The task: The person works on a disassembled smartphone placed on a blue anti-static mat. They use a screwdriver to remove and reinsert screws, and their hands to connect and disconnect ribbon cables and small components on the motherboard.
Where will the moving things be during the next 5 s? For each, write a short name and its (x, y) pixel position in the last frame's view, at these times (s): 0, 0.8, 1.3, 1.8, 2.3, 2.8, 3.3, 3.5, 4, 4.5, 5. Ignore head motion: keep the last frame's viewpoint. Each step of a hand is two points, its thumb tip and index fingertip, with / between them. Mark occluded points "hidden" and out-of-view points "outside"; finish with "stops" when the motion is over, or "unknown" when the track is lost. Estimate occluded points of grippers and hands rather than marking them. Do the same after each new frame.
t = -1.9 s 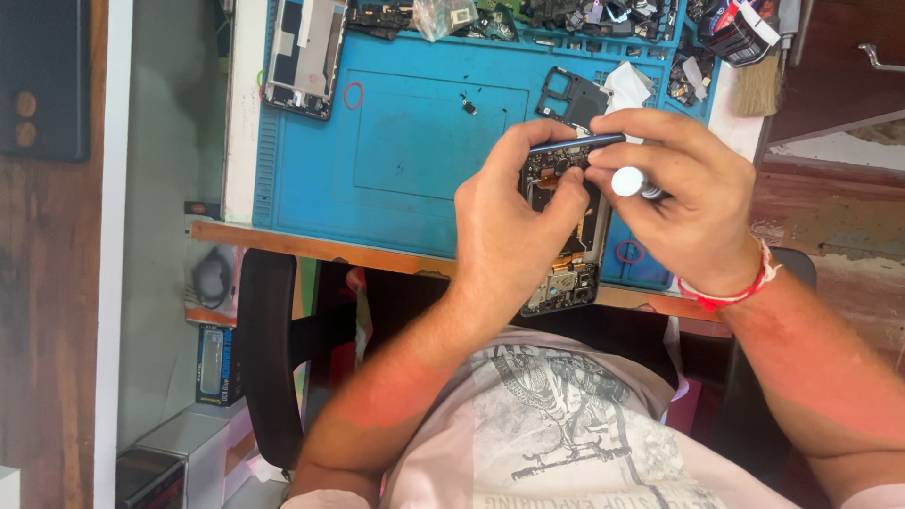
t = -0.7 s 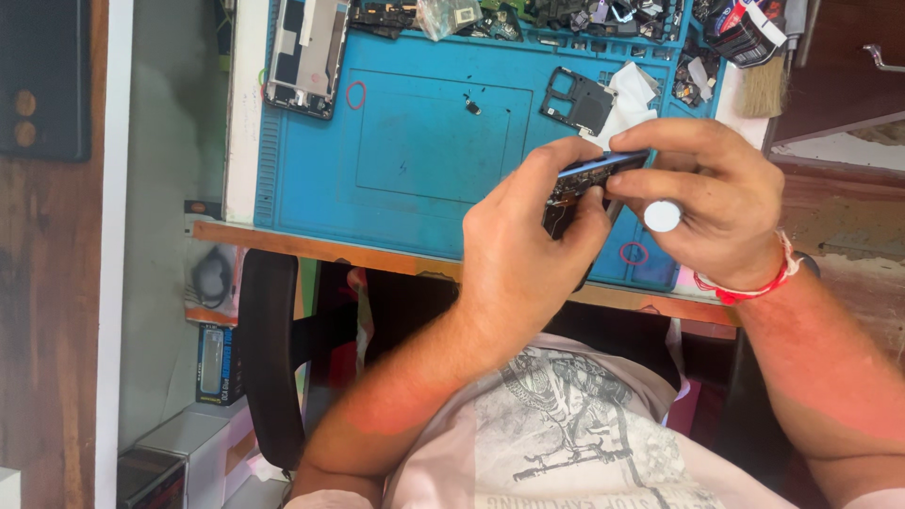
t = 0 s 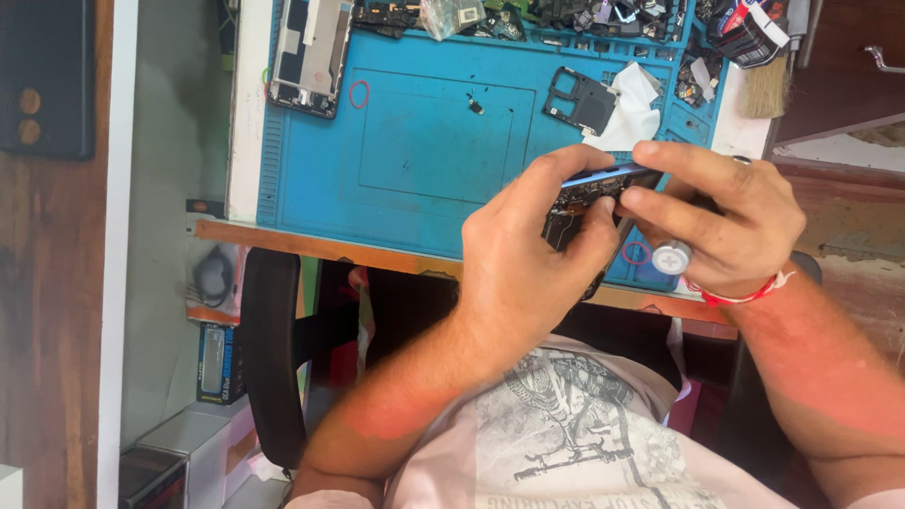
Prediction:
opened blue smartphone with exposed circuit boards: (577, 235) (575, 239) (570, 228) (572, 211) (573, 206) (575, 207) (575, 208) (576, 209) (581, 215) stops
silver precision screwdriver: (672, 254) (640, 265) (770, 231) (639, 224) (633, 223) (628, 222) (632, 224) (635, 225) (645, 231) (639, 228) (643, 234)
left hand: (606, 199)/(594, 165) (609, 201)/(590, 156) (581, 171)/(566, 135) (572, 150)/(556, 116) (577, 150)/(558, 116) (572, 150)/(560, 116) (575, 151)/(561, 120) (575, 154)/(562, 121) (578, 157)/(564, 119) (584, 160)/(569, 119) (584, 162)/(571, 120)
right hand: (633, 201)/(629, 195) (629, 200)/(623, 184) (784, 211)/(696, 175) (591, 213)/(619, 171) (587, 208)/(607, 172) (585, 204)/(601, 173) (587, 206)/(606, 173) (588, 208)/(610, 174) (601, 210)/(615, 185) (593, 206)/(612, 179) (583, 271)/(623, 193)

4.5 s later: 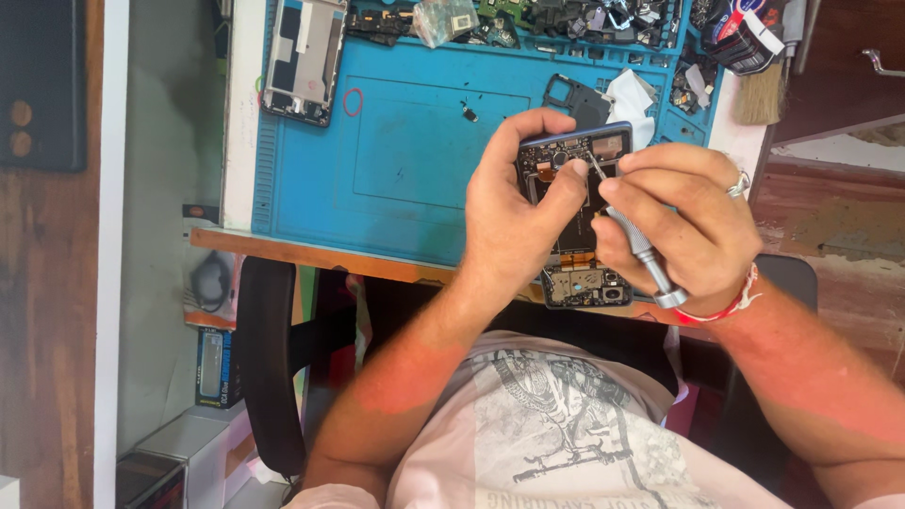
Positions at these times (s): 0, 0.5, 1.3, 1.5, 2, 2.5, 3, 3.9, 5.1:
opened blue smartphone with exposed circuit boards: (581, 219) (584, 221) (587, 218) (590, 226) (590, 237) (591, 251) (591, 264) (598, 265) (599, 248)
silver precision screwdriver: (635, 235) (639, 241) (624, 250) (630, 260) (648, 269) (667, 287) (665, 301) (690, 255) (692, 198)
left hand: (580, 166)/(565, 125) (581, 167)/(567, 125) (581, 179)/(568, 148) (588, 187)/(576, 154) (593, 190)/(581, 159) (597, 196)/(581, 169) (597, 207)/(579, 182) (599, 213)/(581, 195) (569, 178)/(583, 153)
right hand: (590, 213)/(608, 185) (580, 277)/(619, 200) (563, 279)/(605, 216) (563, 280)/(610, 226) (596, 302)/(634, 239) (623, 344)/(658, 256) (630, 357)/(667, 269) (632, 236)/(657, 190) (639, 181)/(644, 153)

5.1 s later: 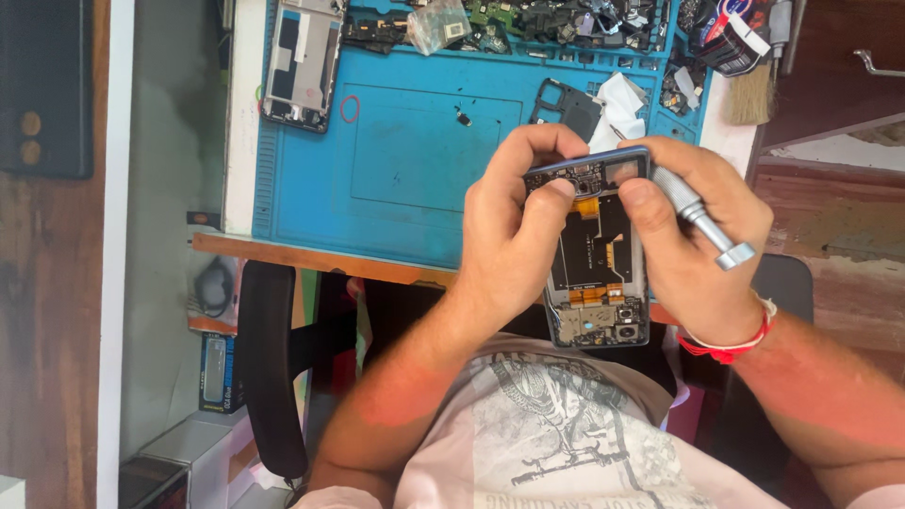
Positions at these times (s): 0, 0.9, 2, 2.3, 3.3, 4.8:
opened blue smartphone with exposed circuit boards: (593, 250) (594, 254) (593, 258) (594, 258) (592, 262) (547, 261)
silver precision screwdriver: (683, 201) (680, 198) (674, 200) (669, 198) (658, 204) (592, 193)
left hand: (562, 183)/(575, 158) (569, 209)/(568, 157) (575, 209)/(574, 159) (570, 209)/(570, 159) (583, 235)/(572, 164) (524, 187)/(532, 170)
right hand: (629, 185)/(635, 157) (629, 187)/(635, 161) (607, 200)/(631, 174) (604, 202)/(629, 168) (602, 200)/(630, 156) (554, 199)/(559, 161)

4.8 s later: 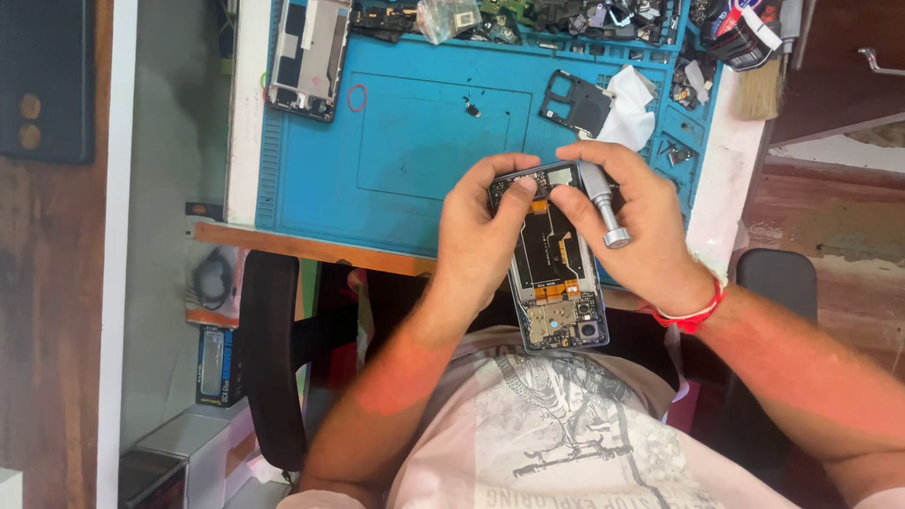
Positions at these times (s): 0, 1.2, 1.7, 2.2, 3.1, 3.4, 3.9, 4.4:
opened blue smartphone with exposed circuit boards: (552, 257) (568, 258) (577, 268) (568, 279) (568, 280) (572, 278) (573, 277) (482, 242)
silver precision screwdriver: (598, 189) (626, 191) (633, 196) (651, 204) (645, 234) (642, 248) (644, 256) (650, 164)
left hand: (529, 182)/(537, 166) (553, 199)/(555, 173) (573, 214)/(575, 181) (548, 201)/(557, 177) (556, 221)/(551, 178) (561, 226)/(552, 184) (572, 228)/(565, 189) (476, 171)/(467, 147)
right hand: (559, 194)/(566, 156) (580, 204)/(588, 170) (588, 215)/(600, 179) (610, 214)/(598, 175) (600, 227)/(595, 184) (597, 235)/(599, 192) (601, 236)/(600, 201) (600, 168)/(591, 130)

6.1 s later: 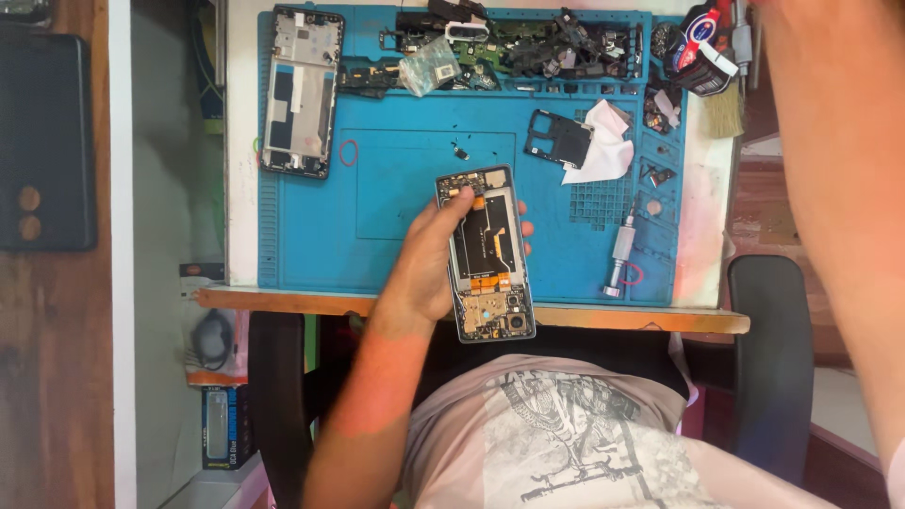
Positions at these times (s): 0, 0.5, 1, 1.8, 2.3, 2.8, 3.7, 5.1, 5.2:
opened blue smartphone with exposed circuit boards: (486, 254) (490, 257) (504, 273) (507, 273) (508, 270) (507, 273) (516, 284) stops
left hand: (466, 189)/(501, 190) (474, 190)/(508, 197) (502, 218)/(531, 208) (510, 222)/(527, 205) (511, 220)/(525, 201) (508, 215)/(511, 207) (507, 231)/(497, 210) (515, 236)/(495, 217) (518, 237)/(496, 217)

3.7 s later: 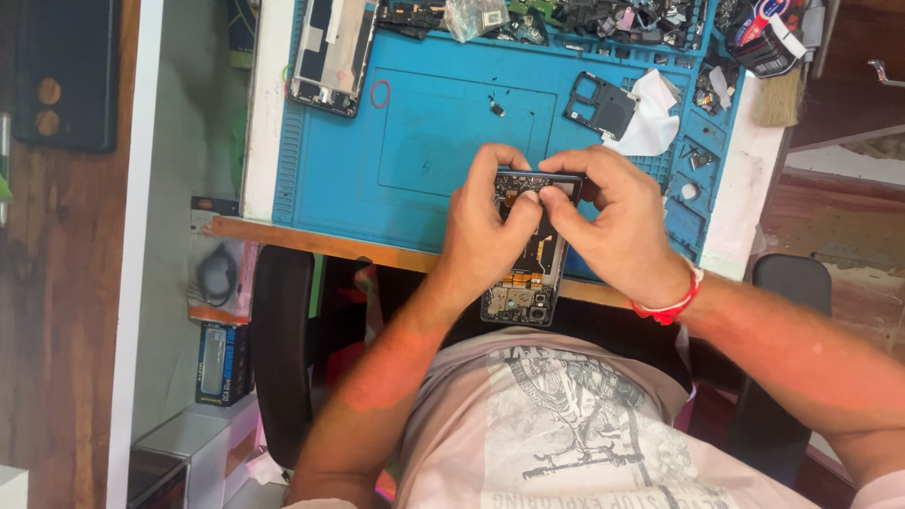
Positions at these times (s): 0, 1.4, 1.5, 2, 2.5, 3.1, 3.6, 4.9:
opened blue smartphone with exposed circuit boards: (530, 249) (527, 252) (529, 252) (529, 255) (537, 262) (533, 258) (527, 259) (483, 196)
left hand: (528, 193)/(520, 171) (536, 199)/(518, 176) (539, 200)/(519, 176) (538, 199)/(522, 177) (539, 223)/(527, 166) (531, 198)/(527, 172) (532, 201)/(526, 171) (515, 192)/(511, 150)
right hand: (549, 192)/(548, 167) (556, 203)/(543, 169) (554, 202)/(542, 167) (555, 203)/(545, 170) (563, 195)/(547, 170) (559, 199)/(543, 172) (557, 199)/(543, 171) (595, 134)/(587, 118)

